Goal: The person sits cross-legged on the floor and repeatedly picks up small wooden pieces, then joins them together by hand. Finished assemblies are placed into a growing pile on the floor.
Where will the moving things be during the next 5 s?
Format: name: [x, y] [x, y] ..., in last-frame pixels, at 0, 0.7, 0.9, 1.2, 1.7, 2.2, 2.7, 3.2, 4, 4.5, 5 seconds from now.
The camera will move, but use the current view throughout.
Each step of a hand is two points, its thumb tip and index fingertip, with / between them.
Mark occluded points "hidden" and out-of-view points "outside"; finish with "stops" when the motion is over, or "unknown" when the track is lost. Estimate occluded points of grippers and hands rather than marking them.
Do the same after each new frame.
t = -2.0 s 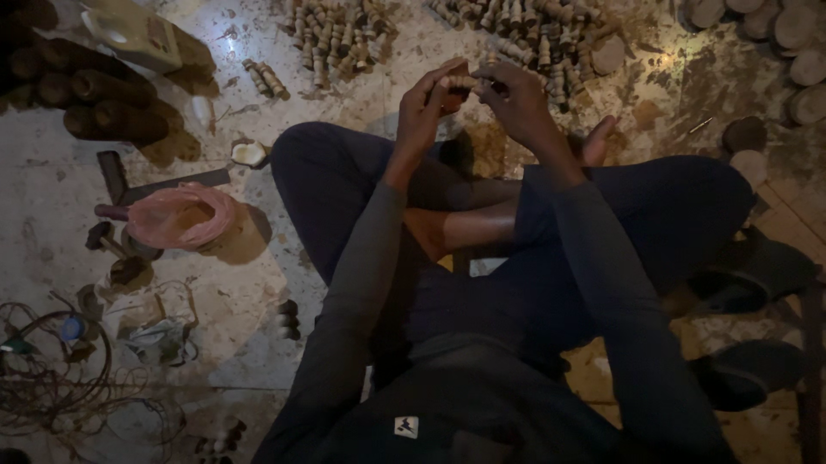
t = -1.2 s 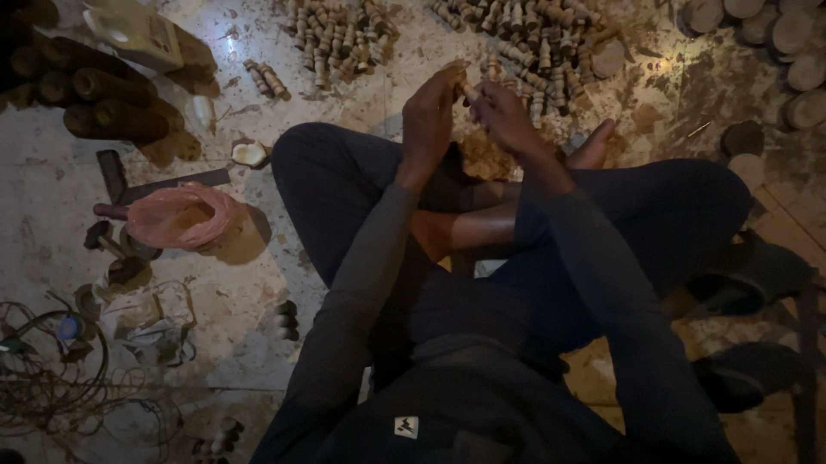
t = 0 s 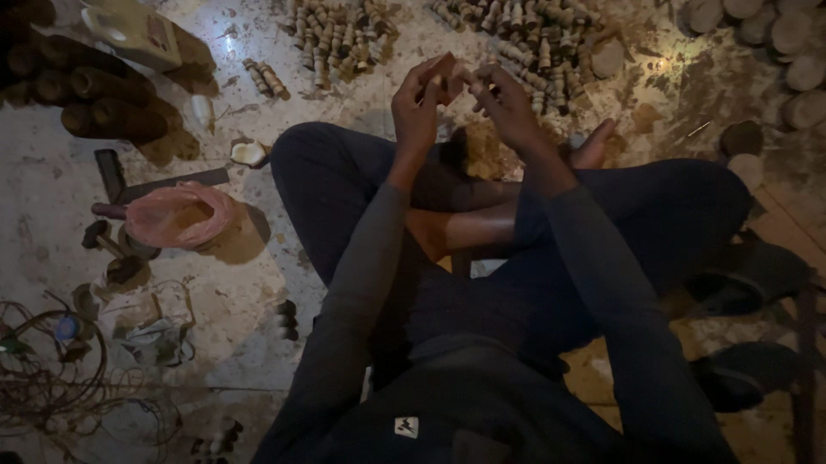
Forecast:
left hand: [436, 76]/[441, 54] [432, 74]/[439, 53] [451, 88]/[460, 60] [456, 88]/[469, 65] [451, 89]/[470, 63] [459, 90]/[468, 63] [444, 74]/[451, 55] [444, 77]/[450, 57] [439, 75]/[450, 57] [445, 92]/[469, 57] [432, 76]/[436, 43]
right hand: [473, 85]/[470, 77] [489, 80]/[489, 69] [477, 79]/[484, 89] [472, 84]/[471, 89] [479, 77]/[486, 56] [485, 70]/[482, 80] [480, 67]/[479, 61] [477, 81]/[480, 70] [483, 76]/[487, 72] [474, 77]/[468, 94] [469, 87]/[458, 90]

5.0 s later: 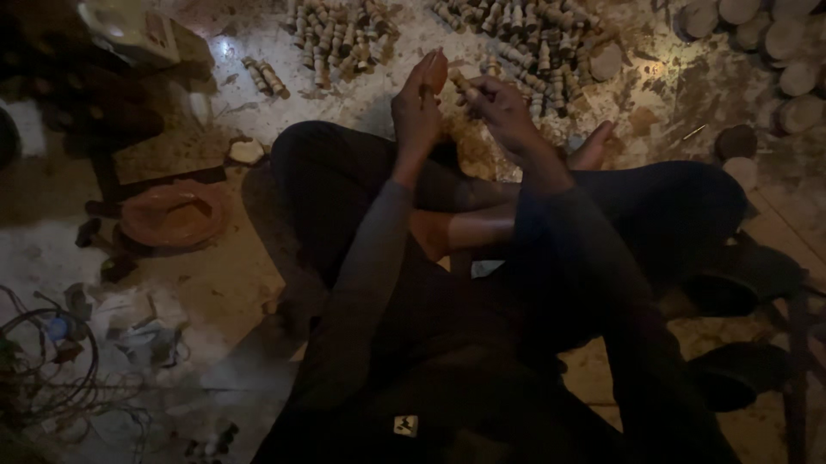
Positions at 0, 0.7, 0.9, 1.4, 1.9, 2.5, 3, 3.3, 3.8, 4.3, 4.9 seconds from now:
reddish-brown sandpaper piece: [435, 71] [457, 73] [456, 73] [437, 68] [448, 76] [449, 82] [448, 84] [448, 83] [449, 76] [449, 82] [438, 75]
turned wooden chess piece: [465, 86] [479, 81] [473, 90] [478, 68] [473, 85] [476, 94] [474, 95] [473, 95] [465, 96] [479, 79] [484, 78]
left hand: [431, 76]/[435, 44] [443, 99]/[458, 70] [451, 87]/[464, 56] [437, 82]/[438, 45] [440, 79]/[446, 55] [447, 82]/[453, 57] [447, 77]/[444, 56] [444, 88]/[454, 62] [444, 97]/[456, 62] [443, 92]/[455, 61] [431, 75]/[429, 52]
right hand: [469, 88]/[458, 91] [486, 79]/[478, 78] [473, 87]/[469, 88] [491, 75]/[479, 61] [470, 85]/[468, 78] [471, 89]/[479, 92] [471, 87]/[478, 96] [470, 92]/[475, 94] [462, 93]/[475, 94] [478, 77]/[487, 64] [472, 80]/[478, 75]

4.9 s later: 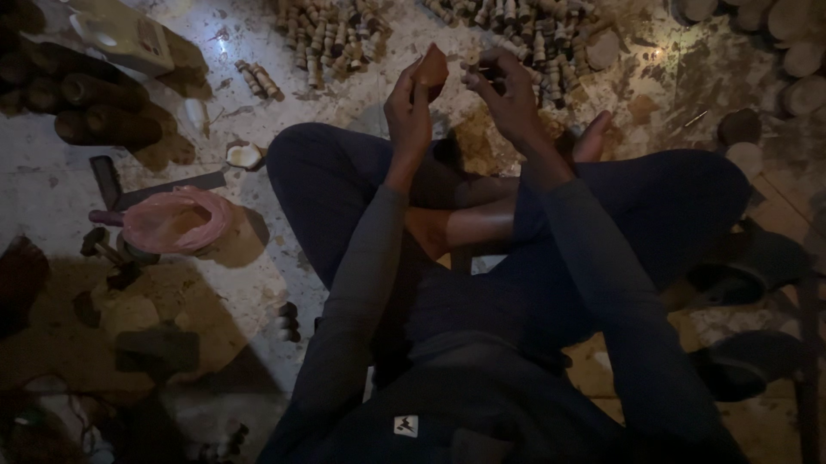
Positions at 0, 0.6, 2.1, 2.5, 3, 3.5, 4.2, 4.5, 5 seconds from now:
reddish-brown sandpaper piece: [432, 71] [442, 77] [460, 96] [472, 106] [481, 96] [447, 89] [428, 78] [421, 75] [456, 90]
turned wooden chess piece: [479, 72] [460, 95] hidden hidden hidden hidden hidden hidden hidden
left hand: [425, 71]/[423, 47] [434, 78]/[439, 56] [470, 93]/[472, 72] [476, 107]/[477, 89] [482, 99]/[486, 88] [453, 84]/[451, 78] [424, 61]/[416, 47] [418, 66]/[415, 53] [454, 87]/[458, 74]
right hand: [467, 74]/[473, 69] [458, 92]/[461, 88] outside [413, 12]/[417, 3] [496, 61]/[503, 39] [487, 66]/[492, 46] [482, 75]/[480, 52] [490, 70]/[487, 53] [478, 105]/[475, 87]

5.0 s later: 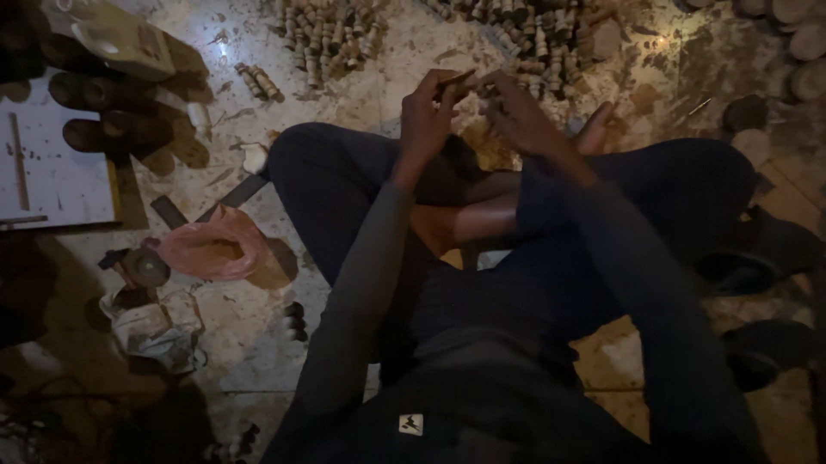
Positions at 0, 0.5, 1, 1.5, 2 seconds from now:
reddish-brown sandpaper piece: [457, 85] [460, 78] [464, 78] [474, 73] [466, 66]
left hand: [455, 83]/[458, 70] [460, 77]/[465, 54] [461, 87]/[471, 62] [468, 89]/[482, 62] [465, 83]/[475, 49]
right hand: [478, 100]/[475, 82] [475, 87]/[476, 65] [481, 80]/[481, 76] [477, 70]/[476, 70] [467, 75]/[465, 47]

